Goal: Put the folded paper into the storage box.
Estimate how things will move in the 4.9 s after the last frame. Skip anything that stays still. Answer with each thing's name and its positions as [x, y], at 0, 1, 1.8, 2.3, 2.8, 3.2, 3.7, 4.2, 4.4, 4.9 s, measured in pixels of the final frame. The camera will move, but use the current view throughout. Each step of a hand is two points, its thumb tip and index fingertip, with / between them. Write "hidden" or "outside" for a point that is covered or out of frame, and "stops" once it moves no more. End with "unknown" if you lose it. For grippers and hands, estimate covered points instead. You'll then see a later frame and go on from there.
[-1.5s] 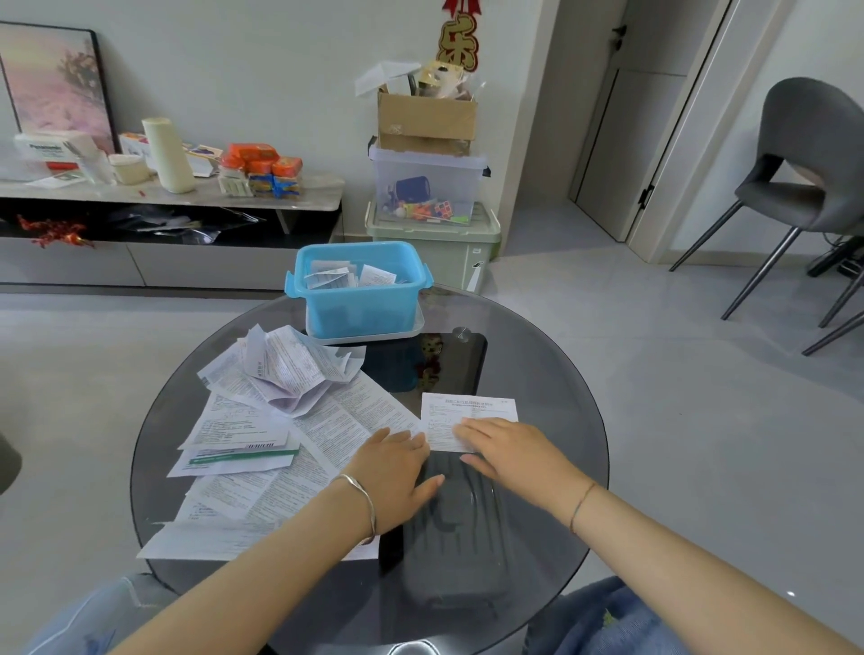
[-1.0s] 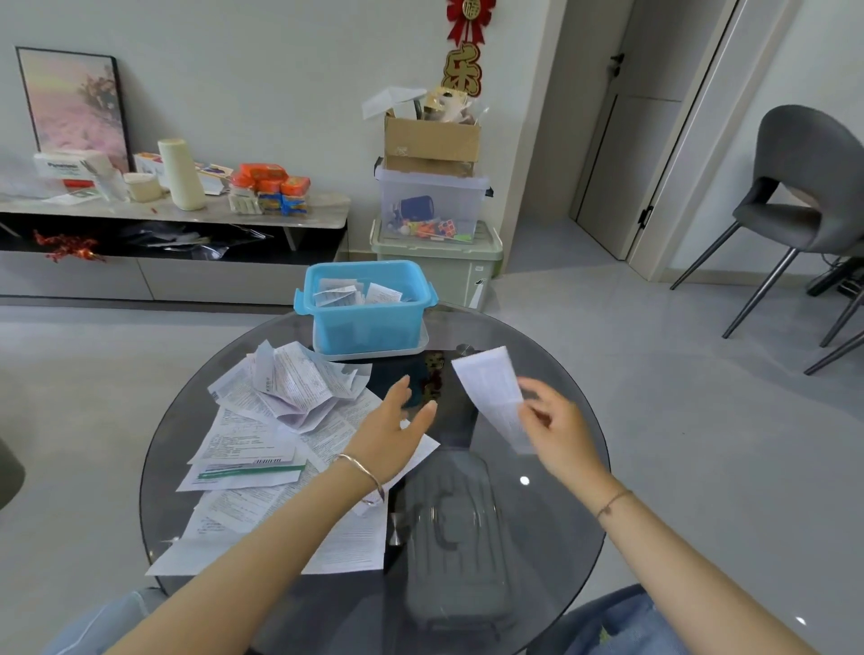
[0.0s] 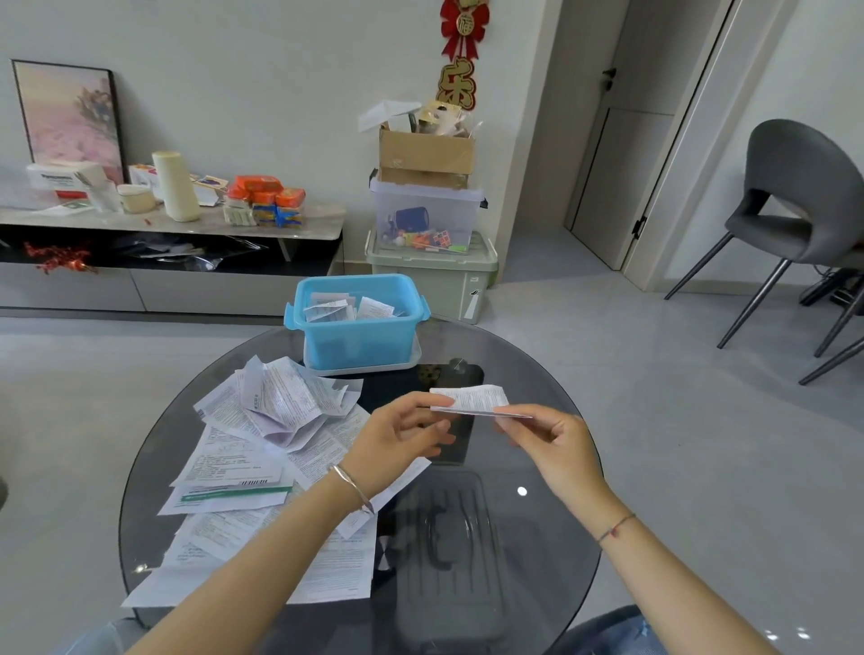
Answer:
small white printed leaflet: [471, 401] [472, 393] [467, 398] [473, 393] [482, 403] [489, 392] [469, 398] [457, 397] [461, 392] [468, 395]
left hand: [444, 428]/[454, 403] [448, 396]/[434, 414] [479, 425]/[466, 409] [456, 411]/[444, 399] [444, 411]/[448, 426] [461, 420]/[464, 429] [457, 420]/[457, 437] [457, 410]/[464, 429] [428, 410]/[426, 378] [454, 407]/[450, 422]
right hand: [501, 423]/[496, 413] [493, 407]/[498, 424] [490, 412]/[499, 434] [495, 407]/[502, 430] [506, 414]/[519, 436] [481, 410]/[482, 436] [518, 395]/[522, 422] [479, 420]/[474, 406] [491, 404]/[489, 403] [478, 404]/[473, 412]

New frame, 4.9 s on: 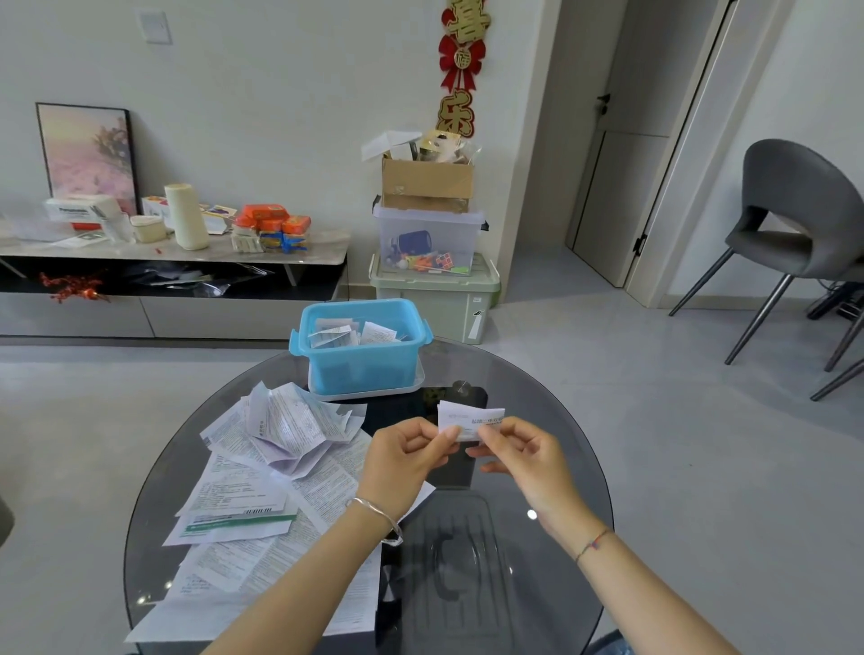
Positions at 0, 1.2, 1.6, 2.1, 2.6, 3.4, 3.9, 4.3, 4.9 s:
small white printed leaflet: [470, 420] [477, 420] [472, 424] [468, 425] [465, 424] [462, 417] [464, 408] [448, 406] [391, 324]
left hand: [456, 432]/[453, 447] [458, 425]/[453, 435] [454, 426]/[451, 413] [449, 427]/[449, 416] [473, 437]/[469, 428] [458, 434]/[455, 435] [457, 422]/[454, 416] [441, 417]/[438, 411] [364, 335]/[376, 333]
right hand: [480, 429]/[476, 436] [489, 422]/[495, 434] [487, 423]/[494, 433] [488, 419]/[493, 459] [484, 420]/[488, 456] [466, 436]/[458, 422] [481, 424]/[475, 433] [478, 412]/[464, 421] [412, 327]/[410, 335]

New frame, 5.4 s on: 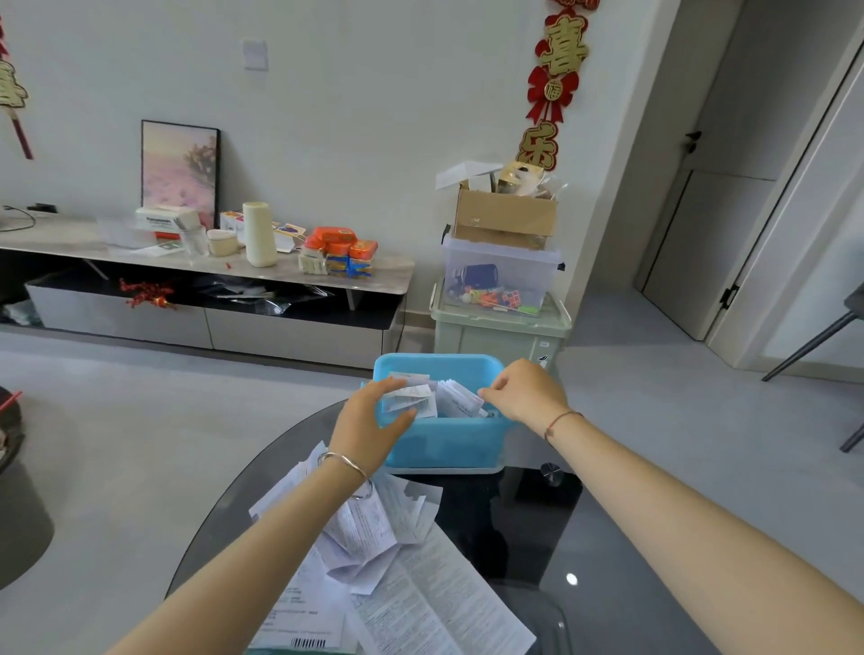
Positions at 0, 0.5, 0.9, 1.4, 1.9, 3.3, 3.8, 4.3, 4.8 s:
creased pinkish-white printed leaflet: [365, 529] [365, 532] [380, 547] [547, 556] outside [687, 591] [633, 638] outside [601, 615]
left hand: [412, 409]/[406, 378] [399, 520]/[354, 439] [408, 580]/[390, 509] [510, 536]/[493, 525] [574, 587]/[546, 615] [583, 570]/[586, 555] outside/[584, 589] outside [566, 614]/[543, 560]
right hand: [482, 391]/[499, 405] [443, 520]/[450, 519] [416, 528]/[418, 539] [618, 534]/[608, 549] [700, 574]/[702, 542] [751, 525]/[773, 566] outside outside [625, 591]/[643, 623]

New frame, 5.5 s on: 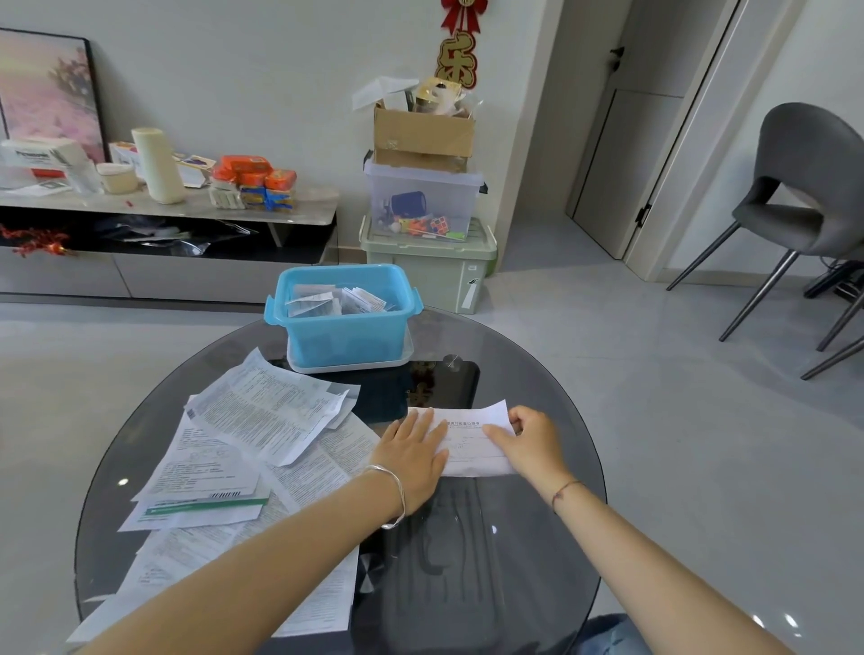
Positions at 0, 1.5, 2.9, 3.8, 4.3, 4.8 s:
creased pinkish-white printed leaflet: [464, 440] [458, 436] [463, 439] [456, 440] [432, 441] [429, 464]
left hand: [445, 447]/[446, 413] [454, 446]/[452, 408] [436, 503]/[419, 464] [422, 492]/[417, 459] [423, 450]/[424, 430] [419, 468]/[421, 438]
right hand: [485, 428]/[502, 436] [462, 440]/[463, 410] [514, 489]/[475, 462] [457, 467]/[447, 431] [460, 448]/[437, 430] [467, 490]/[447, 474]

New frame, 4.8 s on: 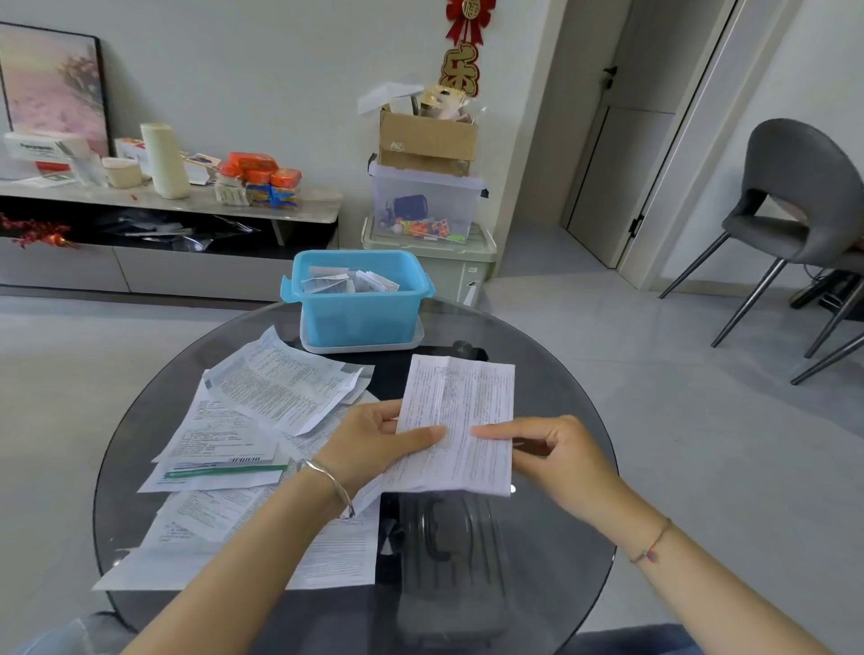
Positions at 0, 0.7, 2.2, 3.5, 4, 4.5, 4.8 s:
creased pinkish-white printed leaflet: [454, 424] [458, 384] [448, 421] [458, 458] [415, 401] [452, 452] [436, 425]
left hand: [444, 428]/[442, 404] [435, 401]/[424, 420] [439, 389]/[447, 411] [445, 396]/[447, 403] [386, 346]/[385, 354] [452, 401]/[444, 407] [429, 370]/[423, 380]
right hand: [490, 451]/[473, 432] [491, 405]/[502, 427] [481, 382]/[460, 408] [456, 394]/[466, 427] [533, 381]/[526, 408] [456, 411]/[458, 428] [468, 403]/[464, 420]

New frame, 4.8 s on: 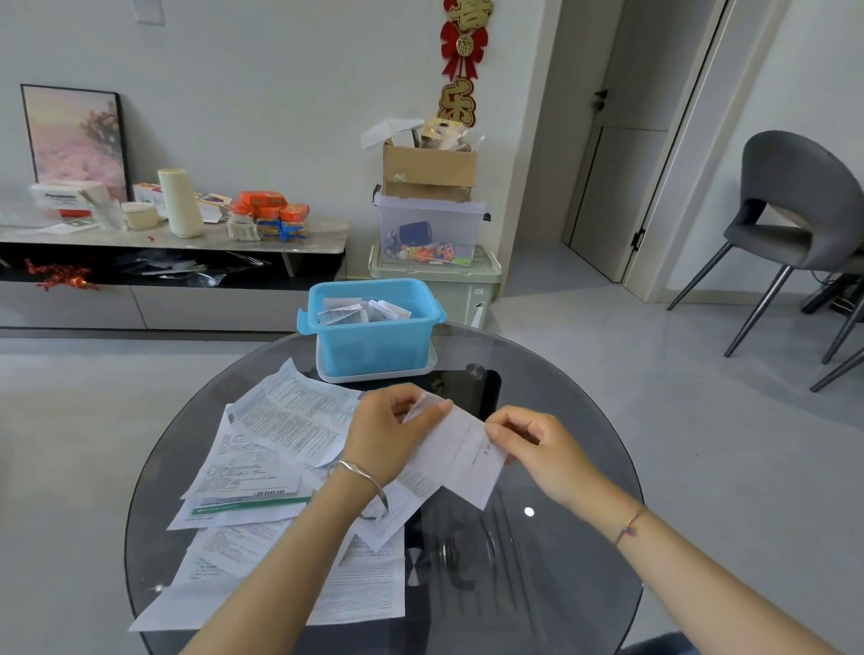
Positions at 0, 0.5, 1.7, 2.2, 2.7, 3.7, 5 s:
creased pinkish-white printed leaflet: [456, 450] [462, 454] [485, 457] [503, 478] [511, 498] [510, 483] [513, 490]
left hand: [448, 395]/[441, 405] [459, 410]/[456, 413] [459, 436]/[463, 437] [463, 473]/[481, 463] [496, 528]/[500, 496] [504, 542]/[491, 526] [506, 534]/[483, 511]
right hand: [486, 426]/[484, 443] [480, 430]/[474, 430] [505, 425]/[494, 413] [527, 487]/[498, 472] [528, 524]/[516, 513] [519, 485]/[532, 486] [543, 512]/[541, 481]

